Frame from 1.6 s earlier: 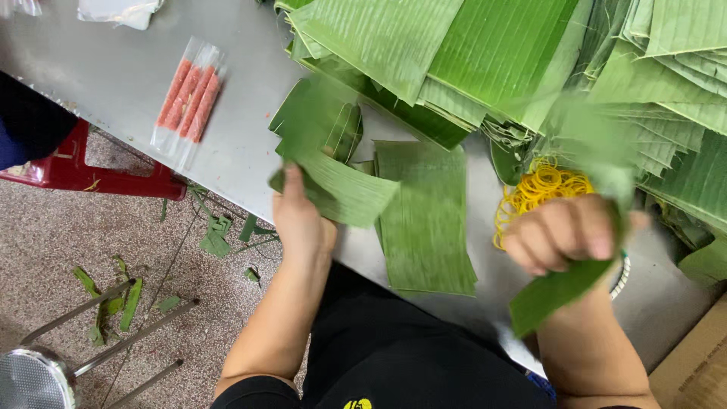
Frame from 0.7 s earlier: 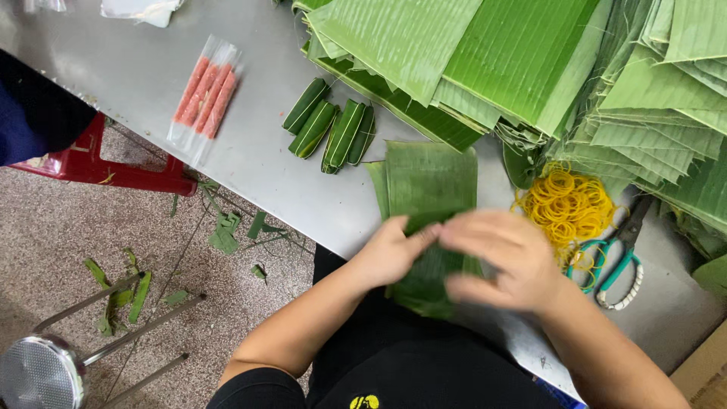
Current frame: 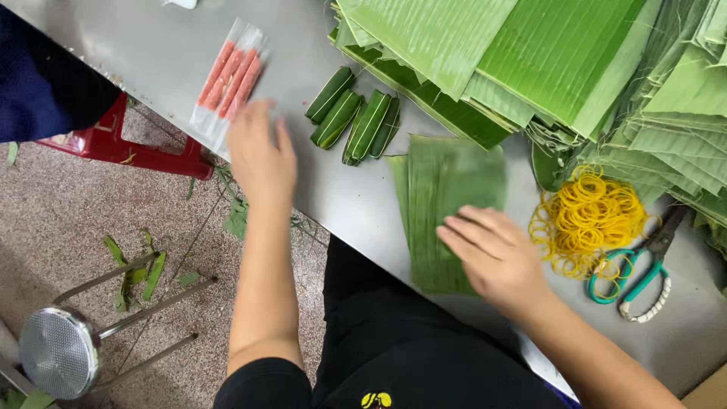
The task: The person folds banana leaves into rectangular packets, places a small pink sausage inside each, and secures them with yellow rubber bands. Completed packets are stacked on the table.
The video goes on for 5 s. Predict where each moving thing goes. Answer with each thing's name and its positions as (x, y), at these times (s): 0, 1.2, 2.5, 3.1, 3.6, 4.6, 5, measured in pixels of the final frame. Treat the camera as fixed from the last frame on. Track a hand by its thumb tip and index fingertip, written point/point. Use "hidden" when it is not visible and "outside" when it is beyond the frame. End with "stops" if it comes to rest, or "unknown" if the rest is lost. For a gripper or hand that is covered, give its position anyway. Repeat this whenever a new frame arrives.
banana leaf strip: (468, 210) (467, 210) (463, 217) (466, 214) (474, 210) (321, 183) (245, 232)
small pink wrapped sausage: (245, 91) (469, 239) hidden hidden hidden hidden hidden
green-handled scissors: (647, 259) (647, 259) (647, 259) (647, 259) (651, 260) (416, 287) (284, 278)
left hand: (285, 125)/(268, 101) (445, 244)/(436, 237) (443, 287)/(452, 277) (460, 270)/(468, 243) (457, 245)/(466, 217) (321, 205)/(304, 178) (249, 247)/(238, 228)
right hand: (468, 253)/(448, 232) (475, 252)/(483, 243) (470, 248)/(464, 227) (476, 255)/(470, 232) (620, 280)/(665, 264) (424, 322)/(424, 285) (301, 280)/(330, 286)

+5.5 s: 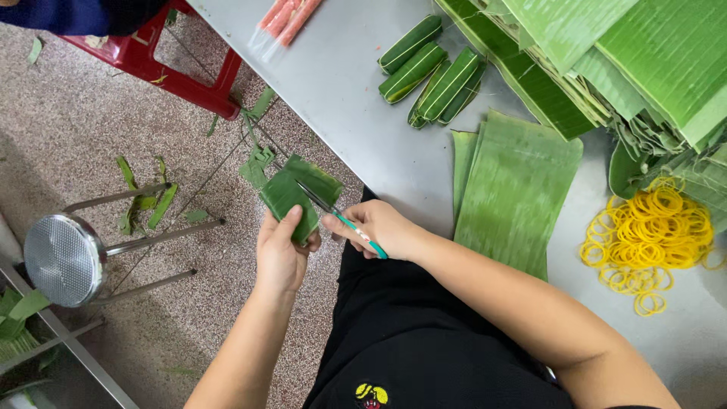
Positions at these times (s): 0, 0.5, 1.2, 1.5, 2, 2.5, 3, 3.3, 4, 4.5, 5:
banana leaf strip: (300, 195) (393, 176) (533, 207) (526, 207) (518, 206) (516, 227) (514, 226) (513, 227) hidden hidden hidden
banana leaf wrapper sheet: (515, 193) (515, 193) (515, 193) (515, 193) (515, 193) (552, 193) (552, 184) (545, 186) (550, 173) (551, 153) (555, 201)
green-handled scissors: (341, 218) (630, 259) outside stops
left hand: (294, 209)/(294, 199) (383, 191)/(378, 162) (509, 236)/(539, 208) (508, 224)/(518, 208) (484, 278)/(503, 265) (500, 265)/(513, 244) (509, 223)/(510, 203) (501, 235)/(506, 216) (519, 192)/(520, 176) (520, 172)/(544, 132) (537, 210)/(553, 173)
right hand: (326, 219)/(350, 244) (587, 271)/(605, 264) (549, 265)/(558, 242) (520, 233)/(527, 211) (530, 234)/(529, 214) (511, 288)/(521, 239) (515, 252)/(524, 221) (513, 243)/(521, 219) (534, 207)/(544, 186) (545, 178)/(562, 146) (556, 214)/(564, 164)

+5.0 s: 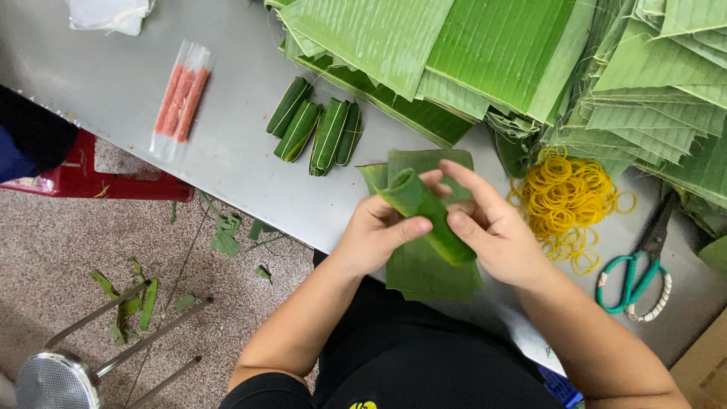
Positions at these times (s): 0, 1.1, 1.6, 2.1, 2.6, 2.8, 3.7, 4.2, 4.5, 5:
banana leaf wrapper sheet: (429, 216) (448, 232) (453, 264) (446, 263) (466, 267) (469, 254) (466, 262) (445, 255) (430, 248) (383, 221)
yellow rubber band: hidden hidden hidden hidden hidden hidden hidden (465, 210) (446, 230) (419, 245)
left hand: (426, 223)/(432, 183) (442, 277)/(433, 191) (442, 266)/(454, 212) (420, 256)/(462, 276) (446, 312)/(453, 219) (447, 289)/(464, 227) (462, 305)/(449, 215) (435, 312)/(454, 202) (434, 286)/(421, 200) (396, 250)/(407, 183)
right hand: (448, 219)/(443, 169) (450, 261)/(434, 207) (443, 276)/(436, 238) (437, 269)/(440, 251) (475, 241)/(464, 209) (474, 239)/(464, 226) (562, 177)/(567, 173) (474, 237)/(477, 232) (468, 255)/(461, 259) (437, 302)/(437, 285)

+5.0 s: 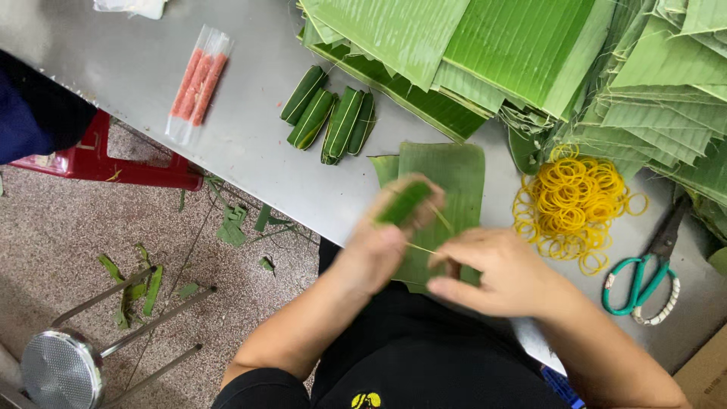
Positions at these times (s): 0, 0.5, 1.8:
banana leaf wrapper sheet: (403, 204) (424, 247) (323, 124)
yellow rubber band: (432, 236) (456, 235) hidden
left hand: (411, 239)/(421, 175) (457, 282)/(412, 205) (317, 159)/(313, 121)
right hand: (447, 295)/(447, 278) (451, 261)/(428, 220) (420, 90)/(403, 98)

